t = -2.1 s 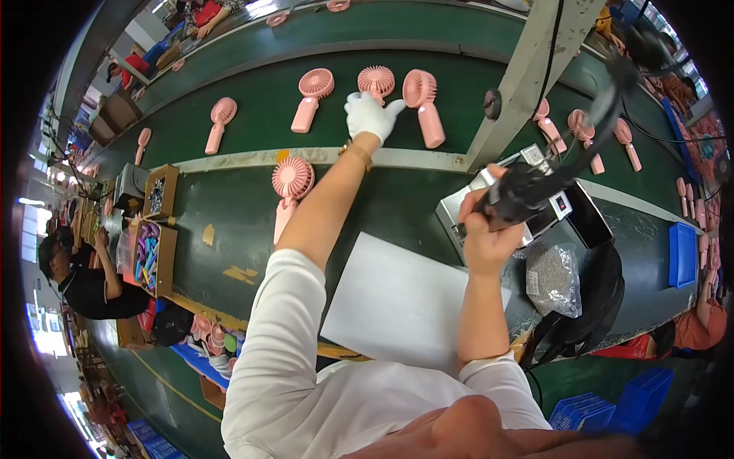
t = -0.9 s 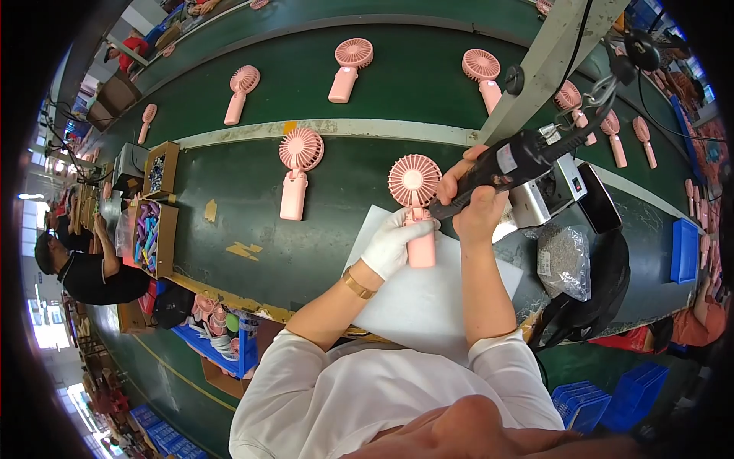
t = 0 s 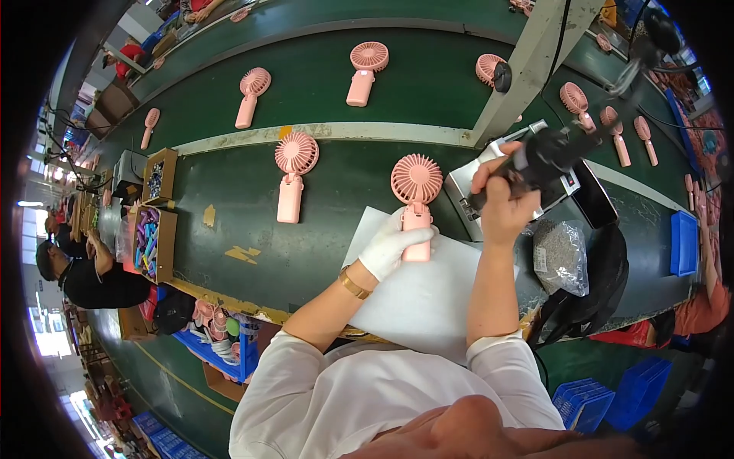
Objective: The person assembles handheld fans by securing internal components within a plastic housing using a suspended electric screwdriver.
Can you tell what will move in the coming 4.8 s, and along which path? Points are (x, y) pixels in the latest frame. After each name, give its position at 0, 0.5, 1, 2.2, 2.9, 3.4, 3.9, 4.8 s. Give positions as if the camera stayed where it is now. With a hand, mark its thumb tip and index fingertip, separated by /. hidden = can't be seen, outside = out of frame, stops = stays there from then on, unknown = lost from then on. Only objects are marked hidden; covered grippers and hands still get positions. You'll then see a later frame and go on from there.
black electric screwdriver: (533, 164) (496, 171) (467, 179) (495, 177) (480, 176) (538, 175) (468, 150) (484, 144)
pink handheld fan: (416, 202) (419, 204) (417, 204) (421, 205) (421, 204) (440, 93) stops
left hand: (430, 231)/(427, 216) (437, 239)/(431, 226) (434, 240)/(425, 230) (438, 242)/(430, 226) (437, 235)/(432, 226) (379, 201)/(381, 193) (369, 211)/(375, 208) (376, 202)/(388, 197)
right hand: (491, 176)/(500, 148) (474, 201)/(459, 153) (442, 207)/(436, 166) (473, 212)/(455, 155) (457, 209)/(448, 162) (507, 200)/(499, 147) (427, 183)/(467, 141) (453, 188)/(499, 144)

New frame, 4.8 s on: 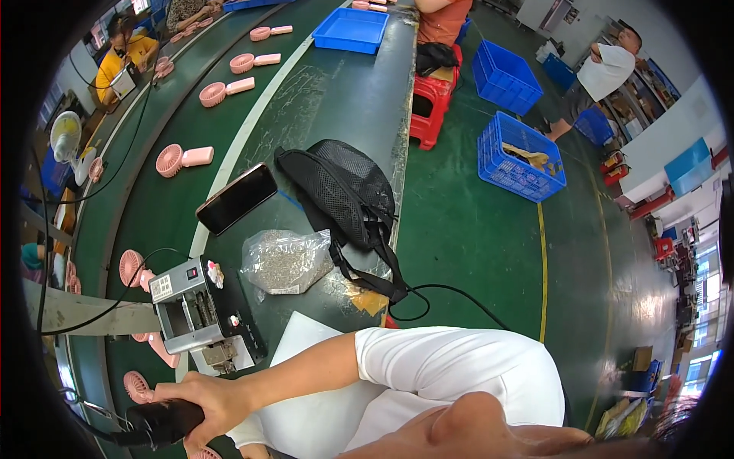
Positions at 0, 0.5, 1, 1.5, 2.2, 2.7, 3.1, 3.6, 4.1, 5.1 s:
black electric screwdriver: (161, 422) (164, 374) (165, 363) (167, 373) (194, 434) (191, 428) (191, 403) (168, 365) (177, 380) (169, 354)
pink handheld fan: (139, 388) (139, 388) (139, 388) (139, 388) (139, 388) (167, 345) (171, 377) (237, 396) (233, 407) (223, 424)
left hand: (246, 403)/(242, 393) (238, 416)/(233, 408) (251, 394)/(249, 387) (251, 385)/(250, 386) (187, 335)/(183, 325) (170, 337)/(164, 349) (200, 374)/(185, 373) (251, 397)/(247, 392) (250, 396)/(245, 389) (260, 390)/(248, 383)
right hand: (192, 451)/(159, 403) (189, 419)/(165, 381) (184, 409)/(162, 368) (191, 426)/(167, 385) outside/(173, 421) (210, 441)/(165, 399) (202, 413)/(167, 382) (186, 402)/(172, 374) (203, 415)/(182, 389) (185, 385)/(170, 363)

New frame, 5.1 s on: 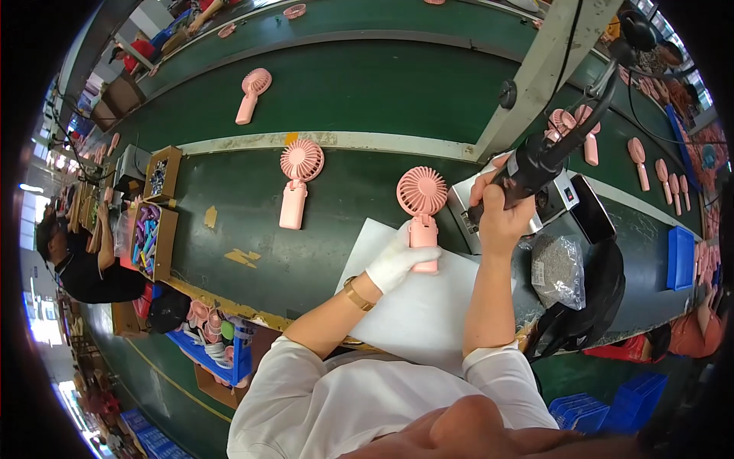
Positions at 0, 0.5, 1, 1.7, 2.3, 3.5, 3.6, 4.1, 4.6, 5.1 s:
black electric screwdriver: (525, 172) (497, 186) (484, 183) (536, 172) (524, 175) (466, 183) (524, 189) (518, 172) (502, 182) (491, 185)
pink handheld fan: (422, 215) (422, 215) (418, 214) (450, 89) stops
pink handheld fan: (298, 180) (298, 180) (298, 180) (298, 180) (411, 211) (419, 216) (418, 216) (425, 212) stops
left hand: (436, 247)/(432, 227) (440, 253)/(434, 242) (440, 250)/(430, 238) (352, 168)/(320, 144) (423, 234)/(421, 226) (432, 231)/(431, 225) (432, 231)/(432, 224) (443, 247)/(437, 225) (443, 250)/(436, 239) (441, 247)/(433, 238)
right hand: (490, 184)/(499, 163) (473, 215)/(460, 168) (462, 212)/(449, 174) (499, 183)/(509, 156) (490, 192)/(492, 161) (429, 212)/(439, 186) (470, 195)/(483, 162) (483, 179)/(497, 154) (485, 207)/(470, 158) (472, 210)/(460, 169)

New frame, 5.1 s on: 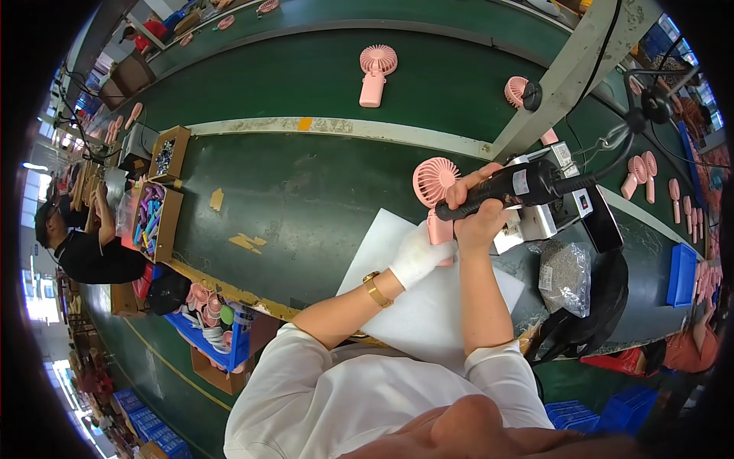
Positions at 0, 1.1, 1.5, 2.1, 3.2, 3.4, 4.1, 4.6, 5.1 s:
black electric screwdriver: (513, 187) (544, 177) (537, 185) (531, 172) (538, 172) (538, 176) (516, 186) (499, 185) (513, 163)
pink handheld fan: (375, 73) (421, 89) (421, 224) (448, 213) (423, 224) (428, 226) (432, 207) (432, 211) (446, 97)
left hand: (453, 243)/(445, 234) (435, 116)/(427, 112) (452, 227)/(449, 222) (445, 227)/(445, 220) (453, 236)/(448, 220) (458, 243)/(451, 223) (457, 248)/(446, 234) (455, 246)/(443, 232) (431, 156)/(416, 127)
right hand: (494, 210)/(481, 168) (491, 190)/(518, 157) (514, 192)/(514, 156) (510, 195)/(494, 156) (501, 180)/(516, 157) (498, 186)/(511, 162) (509, 214)/(488, 157) (482, 214)/(470, 169) (472, 183)/(486, 156)

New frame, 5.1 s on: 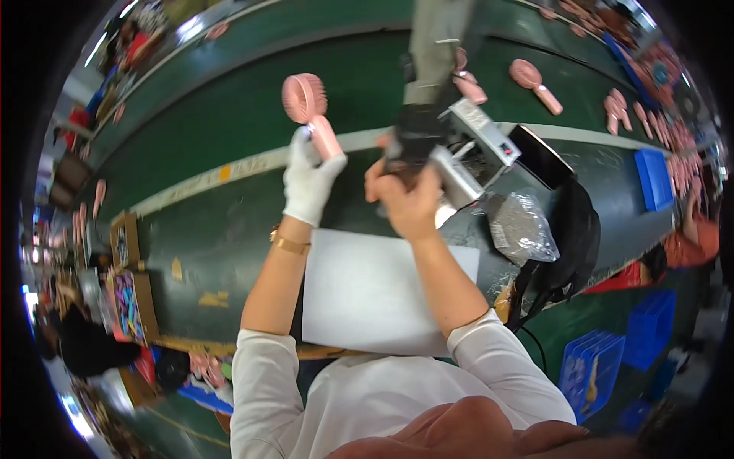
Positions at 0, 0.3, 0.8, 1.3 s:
black electric screwdriver: (413, 143) (379, 147) (430, 128) (452, 171)
pink handheld fan: (312, 112) (365, 77) stops
left hand: (344, 164)/(324, 141) (386, 230)/(372, 201) (411, 265)/(414, 244) (412, 263)/(414, 243)
right hand: (377, 179)/(386, 147) (362, 176)/(393, 133) (423, 157)/(470, 119) (518, 202)/(563, 180)

